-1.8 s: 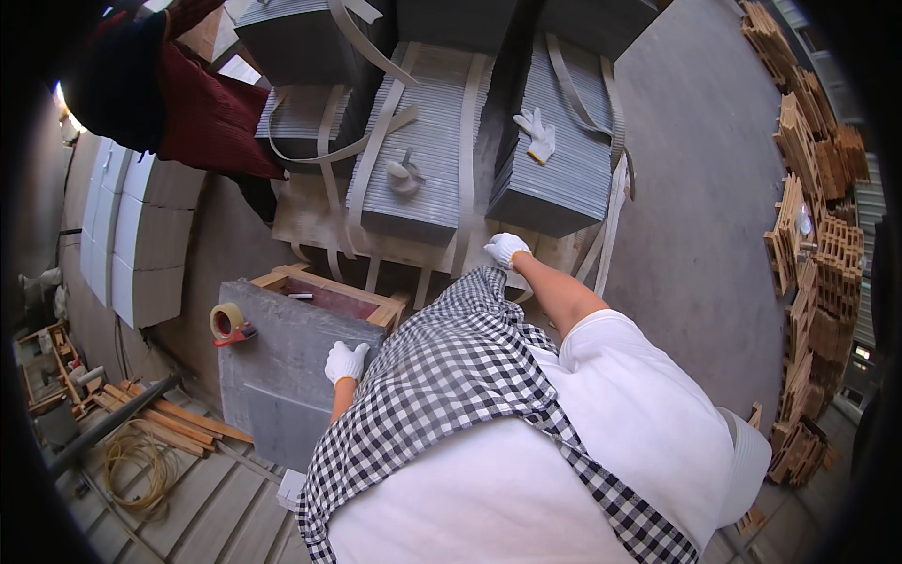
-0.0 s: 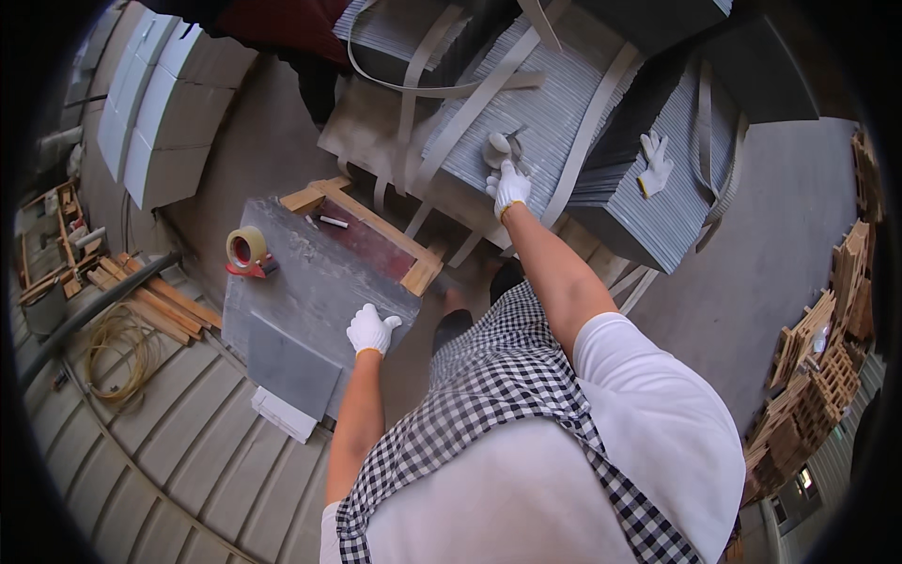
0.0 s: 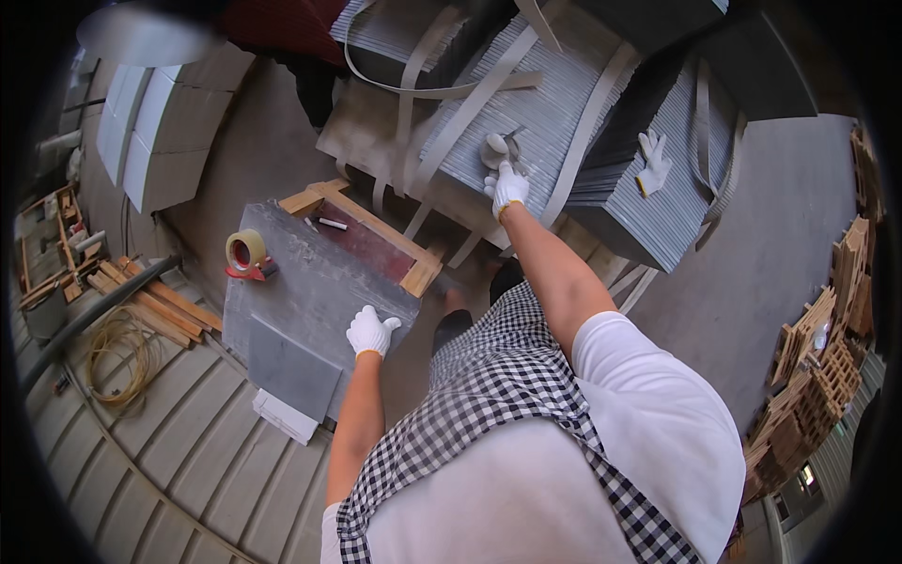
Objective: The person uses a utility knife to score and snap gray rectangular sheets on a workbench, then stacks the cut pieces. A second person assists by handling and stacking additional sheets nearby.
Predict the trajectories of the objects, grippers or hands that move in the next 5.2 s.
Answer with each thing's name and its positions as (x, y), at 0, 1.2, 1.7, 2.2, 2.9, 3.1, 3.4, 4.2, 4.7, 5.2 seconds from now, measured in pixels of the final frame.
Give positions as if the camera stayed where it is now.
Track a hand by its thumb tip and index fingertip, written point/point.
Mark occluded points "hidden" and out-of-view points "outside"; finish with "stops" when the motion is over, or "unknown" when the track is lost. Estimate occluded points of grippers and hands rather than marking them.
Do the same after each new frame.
small gray-white roll-shaped tool: (500, 149) (543, 160) (656, 189) (676, 193) (688, 206) (688, 206) (688, 206) (688, 206) (688, 206) hidden
left hand: (398, 321)/(372, 318) (395, 321)/(368, 315) (389, 320)/(362, 315) (384, 324)/(357, 318) (390, 326)/(364, 322) (395, 323)/(370, 320) (400, 319)/(375, 316) (409, 308)/(387, 302) (404, 305)/(385, 303) (393, 302)/(385, 309)
right hand: (503, 161)/(500, 164) (543, 169)/(538, 175) (639, 195)/(631, 197) (665, 200)/(656, 202) (672, 218)/(663, 215) (641, 228)/(632, 227) (561, 233)/(562, 229) (554, 198)/(552, 191) (517, 162)/(514, 160) (522, 171)/(516, 168)

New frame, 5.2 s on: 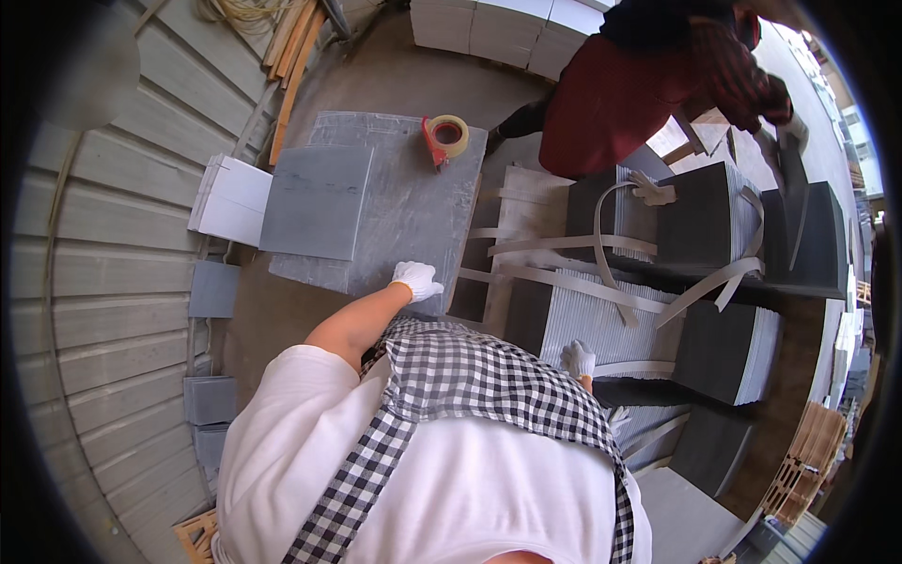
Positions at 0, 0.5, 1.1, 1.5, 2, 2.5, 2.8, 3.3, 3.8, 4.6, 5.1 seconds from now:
gray square tile: (693, 219) (693, 219) (693, 219) (693, 219) (696, 210) (678, 200) (679, 218) (668, 304) (565, 328) (469, 293) (435, 266)
left hand: (442, 290)/(424, 283) (438, 293)/(420, 286) (435, 305)/(416, 298) (440, 303)/(420, 297) (459, 322)/(437, 320) (455, 332)/(432, 335) (466, 326)/(443, 331) (483, 326)/(462, 328) (466, 322)/(455, 326) (403, 285)/(401, 305) (376, 261)/(367, 272)
right hand: (573, 342)/(571, 338) (616, 303)/(620, 301) (707, 247)/(725, 243) (722, 247)/(729, 248) (713, 238)/(724, 243) (684, 206)/(689, 214) (695, 219)/(701, 229) (696, 307)/(694, 320) (603, 348)/(605, 372) (516, 317)/(514, 319) (480, 292)/(499, 299)

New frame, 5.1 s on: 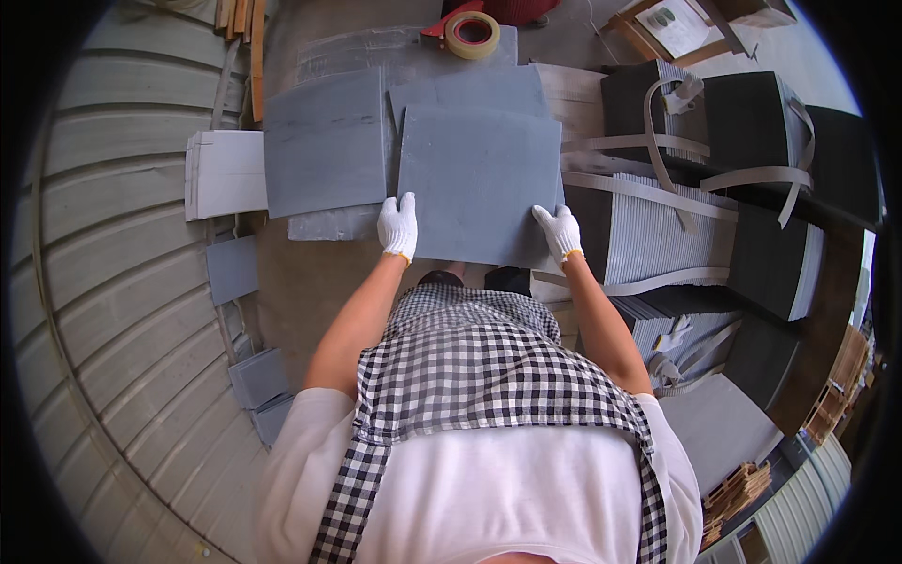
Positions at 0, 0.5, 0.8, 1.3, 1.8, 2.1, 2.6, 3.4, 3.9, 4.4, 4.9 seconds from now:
loose white work glove: (674, 336) (674, 336) (674, 336) (672, 321) (685, 326) (603, 237) (514, 177) (509, 128) (400, 225) (371, 169) (429, 212)
gray square tile: (479, 186) (480, 182) (479, 182) (474, 182) (474, 182) (472, 190) (474, 186) (470, 182) (476, 174) (465, 177) (461, 179)
left hand: (410, 192)/(400, 206) (414, 197)/(386, 202) (404, 199)/(379, 198) (395, 269)/(383, 280) (442, 252)/(436, 266) (417, 241)/(434, 256) (419, 243)/(447, 250) (427, 244)/(460, 253) (429, 240)/(458, 239) (414, 255)/(457, 250) (403, 274)/(444, 264)
right hand: (535, 208)/(553, 213) (531, 207)/(545, 212) (590, 268)/(600, 269) (655, 320)/(673, 312) (674, 322)/(684, 309) (592, 251)/(597, 248) (519, 187)/(507, 167) (508, 143)/(507, 109) (421, 232)/(399, 207) (395, 174)/(376, 143) (461, 217)/(438, 189)

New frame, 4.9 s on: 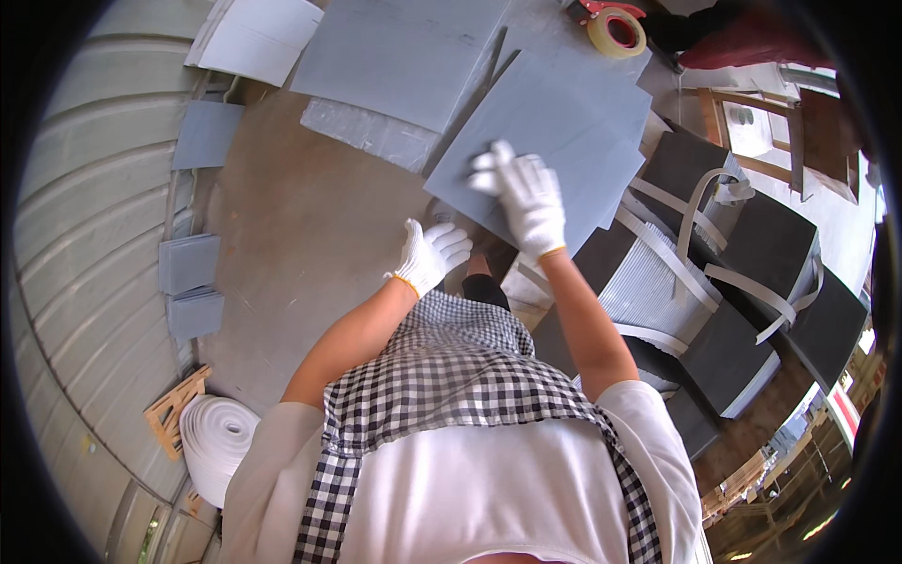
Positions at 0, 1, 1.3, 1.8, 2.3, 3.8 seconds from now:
loose white work glove: (498, 173) (577, 259) (608, 318) (654, 319) (646, 307) (651, 312)
left hand: (408, 217)/(453, 224) (426, 163)/(441, 191) (426, 166)/(435, 193) (427, 188)/(420, 205) (412, 225)/(399, 225) (399, 256)/(398, 256)
right hand: (511, 192)/(508, 152) (566, 270)/(579, 249) (601, 313)/(622, 301) (647, 314)/(665, 311) (638, 290)/(643, 284) (564, 308)/(566, 301)

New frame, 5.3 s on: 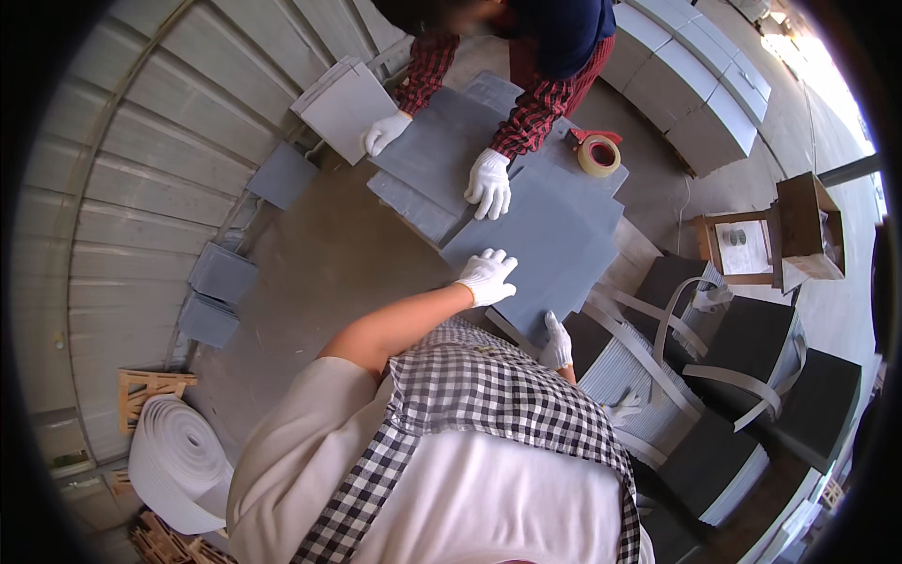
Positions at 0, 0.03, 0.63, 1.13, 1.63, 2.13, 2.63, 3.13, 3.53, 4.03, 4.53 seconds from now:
gray square tile: (533, 254) (535, 255) (553, 221) (506, 180) (465, 149) (434, 113) (439, 125) (447, 134) (445, 129) (454, 140) (459, 142)
left hand: (512, 289)/(511, 265) (517, 289)/(517, 264) (605, 262)/(566, 221) (509, 191)/(491, 190) (428, 138)/(444, 142) (406, 156)/(395, 147) (396, 160)/(403, 168) (402, 151)/(394, 168) (399, 151)/(391, 165) (397, 150)/(391, 164) (430, 161)/(427, 138)
right hand: (551, 313)/(544, 314) (555, 311)/(547, 313) (569, 278)/(577, 297) (540, 243)/(543, 239) (552, 225)/(540, 226) (494, 147)/(488, 158) (488, 143)/(487, 148) (495, 176)/(507, 201) (486, 178)/(495, 196) (474, 192)/(484, 205) (529, 308)/(531, 308)

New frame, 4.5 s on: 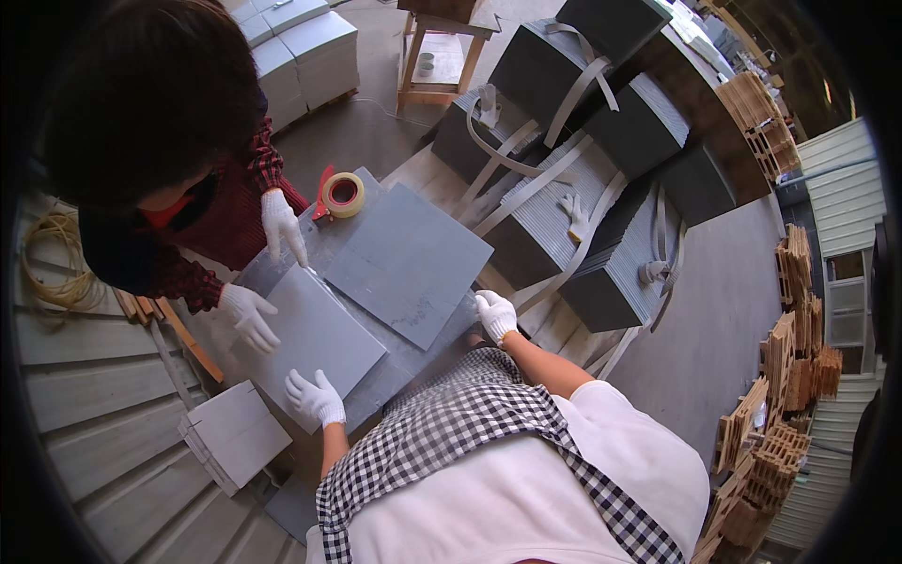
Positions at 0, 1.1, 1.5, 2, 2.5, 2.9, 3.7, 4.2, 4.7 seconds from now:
gray square tile with dark streaks: (537, 78) (537, 78) (537, 78) (537, 78) (532, 79) (527, 79) (556, 95) (613, 216) (593, 313)
left hand: (316, 374)/(291, 373) (489, 319)/(471, 327) (478, 295)/(467, 308) (455, 286)/(449, 300) (456, 284)/(449, 299) (456, 285)/(449, 299) (454, 283)/(446, 296) (461, 267)/(450, 276) (636, 340)/(647, 288)
right hand: (474, 296)/(472, 294) (523, 105)/(533, 94) (565, 107)/(585, 102) (575, 82)/(584, 72) (581, 83)/(585, 74) (563, 83)/(574, 79) (583, 86)/(582, 92) (665, 224)/(654, 225) (639, 323)/(627, 324)

